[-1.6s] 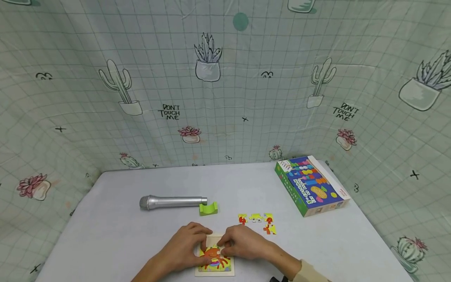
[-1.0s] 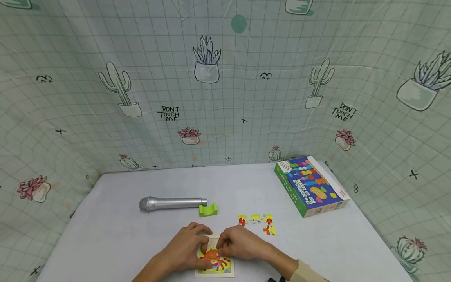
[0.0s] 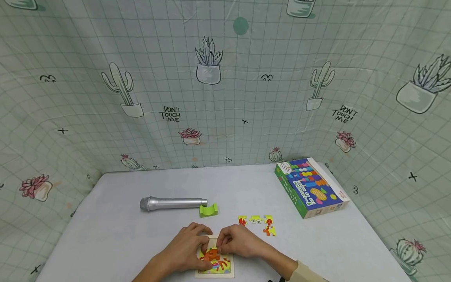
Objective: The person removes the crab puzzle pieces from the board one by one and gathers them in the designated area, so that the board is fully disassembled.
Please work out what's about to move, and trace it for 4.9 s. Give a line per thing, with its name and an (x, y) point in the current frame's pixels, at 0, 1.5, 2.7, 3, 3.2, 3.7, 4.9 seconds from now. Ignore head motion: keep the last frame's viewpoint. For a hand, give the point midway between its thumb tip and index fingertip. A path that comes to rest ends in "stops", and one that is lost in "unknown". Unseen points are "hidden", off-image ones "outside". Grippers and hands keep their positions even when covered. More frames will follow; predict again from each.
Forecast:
orange crab body puzzle piece: (214, 255) (257, 234) (258, 234) (259, 234) (259, 234) hidden (259, 234)
left hand: (210, 258) (210, 259) (210, 259) (210, 258) (210, 258) (208, 255) (212, 248)
right hand: (221, 247) (258, 225) (258, 225) (258, 225) (255, 224) (232, 239) (212, 250)

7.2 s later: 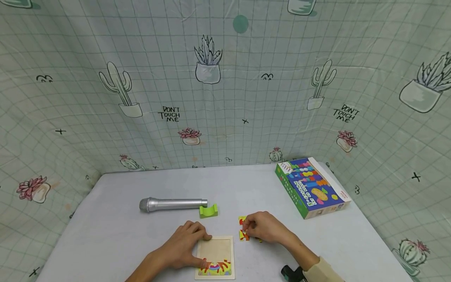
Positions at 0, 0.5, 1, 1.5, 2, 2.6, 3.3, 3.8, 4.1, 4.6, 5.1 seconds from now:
crab legs corner puzzle piece: (225, 267) (225, 267) (225, 267) (225, 267) (225, 267) (225, 264) (225, 267) (226, 268) (225, 267) (225, 266) (253, 250)
left hand: (213, 249) (214, 249) (213, 248) (215, 250) (214, 257) stops
right hand: (247, 231) (247, 230) (247, 230) (248, 231) (237, 250) (231, 259) (229, 260) (228, 259) (228, 258) (229, 258) (256, 242)

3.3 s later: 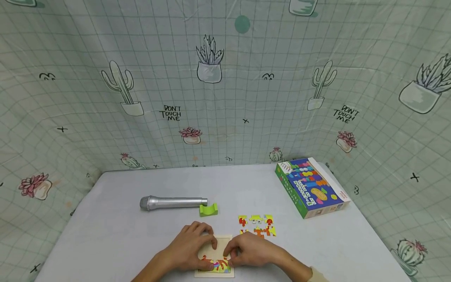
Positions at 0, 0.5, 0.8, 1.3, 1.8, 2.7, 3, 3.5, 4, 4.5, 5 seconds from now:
crab legs corner puzzle piece: (225, 266) (225, 266) (224, 265) (224, 264) (252, 248) (275, 243) (275, 245) (275, 245) stops
right hand: (229, 259) (228, 258) (228, 257) (229, 256) (255, 241) (274, 236) (274, 237) (272, 236) (247, 244) (221, 259) (217, 265)

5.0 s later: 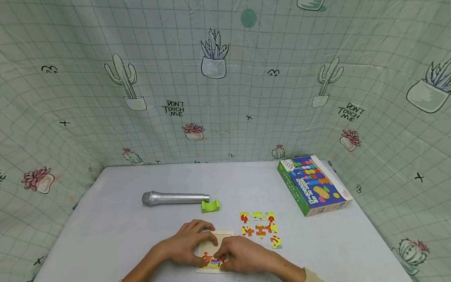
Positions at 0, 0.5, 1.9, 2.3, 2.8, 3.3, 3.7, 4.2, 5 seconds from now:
purple striped crab belly puzzle piece: (215, 263) (215, 264) (237, 250) (259, 242) (263, 243) stops
right hand: (219, 261) (220, 261) (238, 244) (259, 237) (263, 237) (264, 238) (263, 238) (253, 238) (211, 260)

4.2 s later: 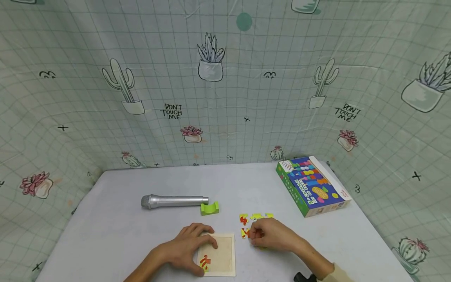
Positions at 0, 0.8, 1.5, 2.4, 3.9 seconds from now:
crab legs corner puzzle piece: (205, 263) (205, 264) (205, 265) (243, 244) (247, 245)
right hand: (252, 240) (211, 262) (209, 256) (245, 236) (247, 237)

